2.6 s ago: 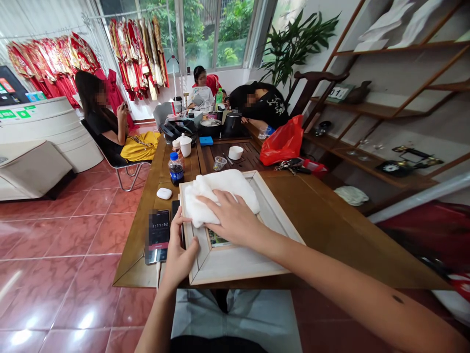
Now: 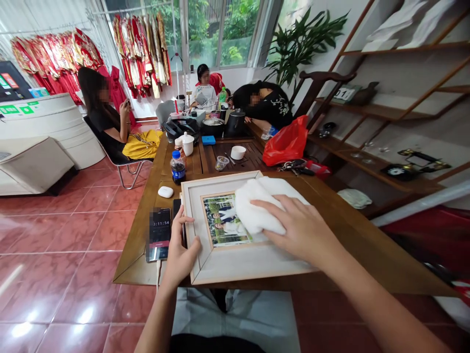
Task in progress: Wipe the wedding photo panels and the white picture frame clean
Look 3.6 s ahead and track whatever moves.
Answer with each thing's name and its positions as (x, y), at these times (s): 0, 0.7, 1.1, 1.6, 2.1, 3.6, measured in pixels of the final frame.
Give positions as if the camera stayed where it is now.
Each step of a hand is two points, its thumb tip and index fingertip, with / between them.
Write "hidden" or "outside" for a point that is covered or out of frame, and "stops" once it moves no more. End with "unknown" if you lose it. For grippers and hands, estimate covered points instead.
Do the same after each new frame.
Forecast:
white cleaning cloth: (268, 204) (217, 188) (208, 193) (223, 218) (228, 235) (260, 194)
right hand: (263, 223)/(252, 203) (205, 209)/(196, 189) (202, 217)/(188, 199) (223, 256)/(202, 231) (239, 280)/(209, 256) (260, 215)/(249, 199)

